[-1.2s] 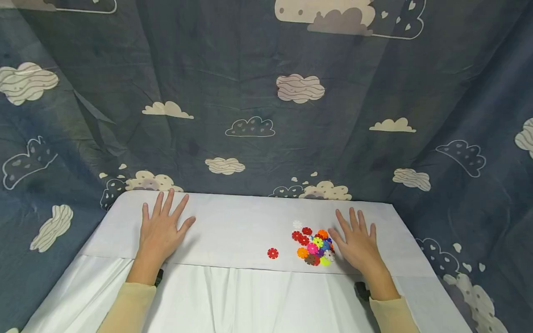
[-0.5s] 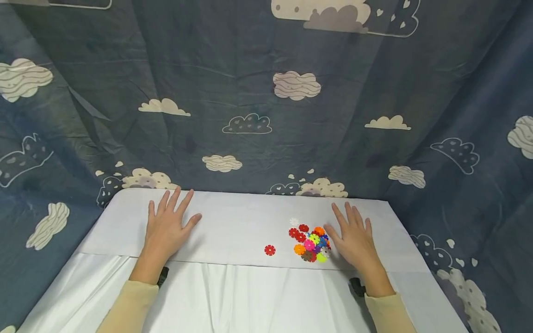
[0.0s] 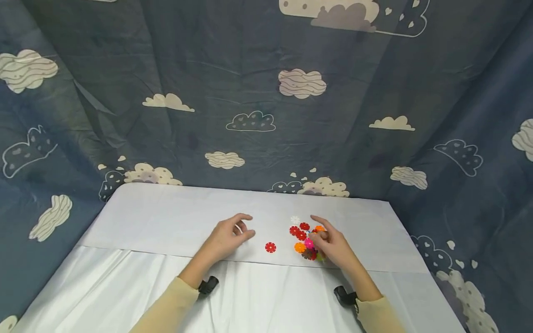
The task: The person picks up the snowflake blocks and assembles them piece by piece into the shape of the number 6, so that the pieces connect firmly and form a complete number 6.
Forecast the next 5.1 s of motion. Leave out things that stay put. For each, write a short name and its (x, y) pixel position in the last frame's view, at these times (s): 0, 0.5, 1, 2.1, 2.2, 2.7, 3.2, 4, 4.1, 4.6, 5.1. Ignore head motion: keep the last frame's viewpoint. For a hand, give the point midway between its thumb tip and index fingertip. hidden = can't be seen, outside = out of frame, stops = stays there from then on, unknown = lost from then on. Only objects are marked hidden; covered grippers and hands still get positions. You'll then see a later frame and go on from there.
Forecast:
red snowflake block: (271, 247) (271, 247) (265, 239) (260, 246) (260, 246) (259, 245) (254, 247) (253, 237) (252, 237) (252, 240) (253, 242)
orange snowflake block: (300, 247) (299, 247) (300, 239) (267, 244) (267, 244) (268, 245) (263, 245) (261, 238) (261, 237) (261, 239) (262, 242)
pink snowflake block: (309, 243) (309, 243) hidden hidden hidden hidden (304, 241) (273, 238) stops
left hand: (261, 223) (279, 244) (275, 245) (264, 248) (265, 248) (275, 247) (273, 245) (271, 236) (271, 237) (273, 239) (273, 242)
right hand: (317, 225) (303, 246) (305, 244) (276, 245) (276, 245) (277, 244) (314, 242) (283, 239) (283, 239) (281, 240) (280, 243)

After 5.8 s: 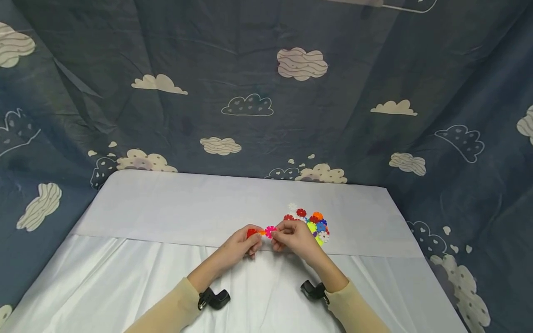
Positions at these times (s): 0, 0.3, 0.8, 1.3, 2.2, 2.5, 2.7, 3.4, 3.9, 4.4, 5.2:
red snowflake block: (252, 233) (252, 235) (255, 243) (255, 253) (250, 248) (251, 249) (252, 251) (252, 255) (254, 256) (251, 260) (249, 258)
orange snowflake block: (261, 232) (261, 235) (262, 238) (260, 244) (253, 239) (253, 239) (256, 242) (256, 246) (255, 247) hidden hidden
pink snowflake block: (270, 231) (268, 234) (270, 232) (263, 230) (255, 230) (255, 230) (257, 233) (260, 237) (259, 237) (252, 236) (249, 235)
red snowflake block: (298, 222) (298, 222) (298, 222) (298, 222) (299, 223) (281, 222) (268, 225) (266, 231) (265, 231) stops
right hand: (280, 235) (278, 237) (278, 233) (270, 231) (306, 223) (292, 222) (280, 227) (276, 230) (273, 230) (298, 209) (306, 220)

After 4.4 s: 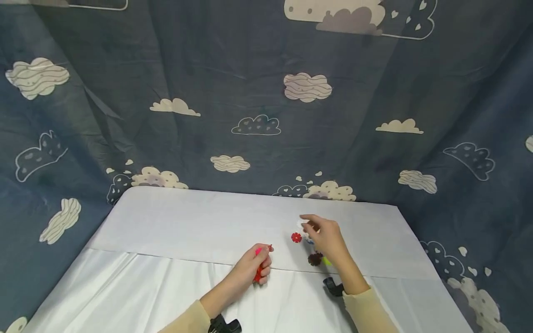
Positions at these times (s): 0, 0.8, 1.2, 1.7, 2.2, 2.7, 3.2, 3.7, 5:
white snowflake block: hidden (307, 234) (279, 237) (275, 240) (275, 239) (276, 238) (275, 240) (274, 244) (266, 244)
right hand: (306, 224) (314, 236) (285, 234) (282, 237) (283, 235) (283, 234) (282, 235) (280, 237) (312, 224)

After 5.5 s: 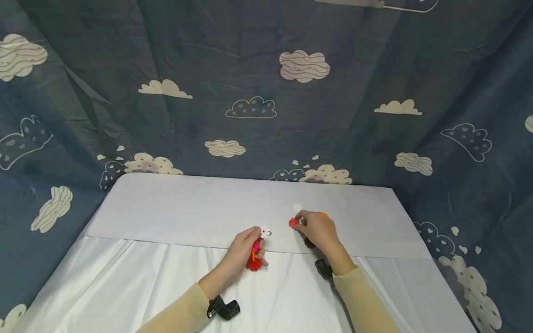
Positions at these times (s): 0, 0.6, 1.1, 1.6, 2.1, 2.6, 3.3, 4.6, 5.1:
red snowflake block: (254, 264) (255, 267) (254, 268) (251, 270) (252, 269) (251, 271) (251, 271) (250, 269) (252, 277)
orange snowflake block: (253, 255) (254, 258) (254, 259) (252, 260) (252, 259) (251, 263) (251, 262) (250, 260) (250, 268)
pink snowflake block: (256, 246) (255, 249) (255, 249) (254, 251) (255, 250) (253, 254) (254, 252) (251, 252) (249, 262)
white snowflake block: (265, 232) (262, 232) (262, 233) (261, 235) (262, 234) (255, 231) (254, 232) (259, 235) (254, 239)
red snowflake block: (293, 223) (276, 229) (272, 231) (270, 234) (270, 234) (266, 232) stops
red snowflake block: hidden hidden hidden hidden hidden hidden (304, 218) (274, 234) (271, 238)
right hand: (302, 223) (284, 232) (279, 233) (277, 236) (277, 235) (310, 215) (312, 221) (284, 237) (279, 239)

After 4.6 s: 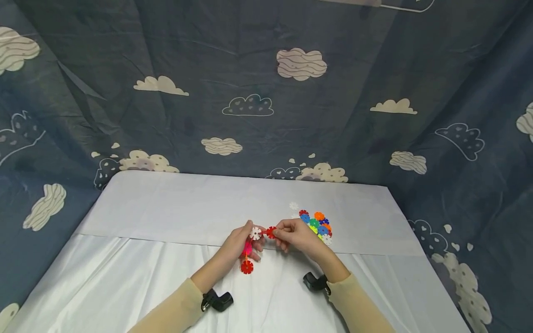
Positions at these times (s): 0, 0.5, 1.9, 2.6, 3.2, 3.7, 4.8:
red snowflake block: (247, 266) (249, 275) (272, 261) (275, 264) (280, 270) stops
orange snowflake block: (247, 258) (247, 266) (264, 260) (268, 264) (272, 269) stops
pink snowflake block: (247, 250) (246, 260) (255, 258) (259, 262) (262, 266) stops
red snowflake block: (251, 241) hidden (251, 251) (255, 254) (258, 258) stops
white snowflake block: (256, 233) (251, 237) (248, 244) (252, 246) (253, 250) stops
red snowflake block: (263, 232) (262, 233) (249, 235) (254, 238) (254, 242) stops
red snowflake block: (271, 232) (267, 236) (251, 226) (257, 230) (258, 232) stops
white snowflake block: (295, 217) (295, 217) (295, 217) (293, 219) (268, 226) (267, 226) (263, 229)
right hand: (281, 235) (275, 237) (283, 249) (302, 220) (277, 228) (275, 228) (272, 230)

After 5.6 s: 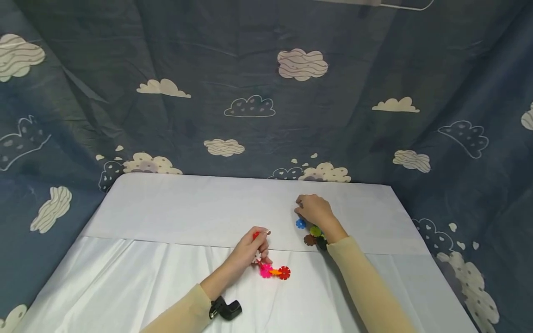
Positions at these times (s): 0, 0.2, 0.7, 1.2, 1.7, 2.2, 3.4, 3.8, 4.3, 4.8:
white snowflake block: (297, 206) (296, 207) (275, 224) (273, 227) (270, 229) (267, 229) stops
blue snowflake block: (301, 224) (301, 224) hidden hidden hidden hidden (276, 226) stops
left hand: (276, 232) (276, 233) (275, 232) (275, 234) (274, 232) (276, 234) (273, 222) stops
right hand: (304, 206) (304, 208) (284, 227) (281, 230) (282, 231) (288, 222) (287, 230) stops

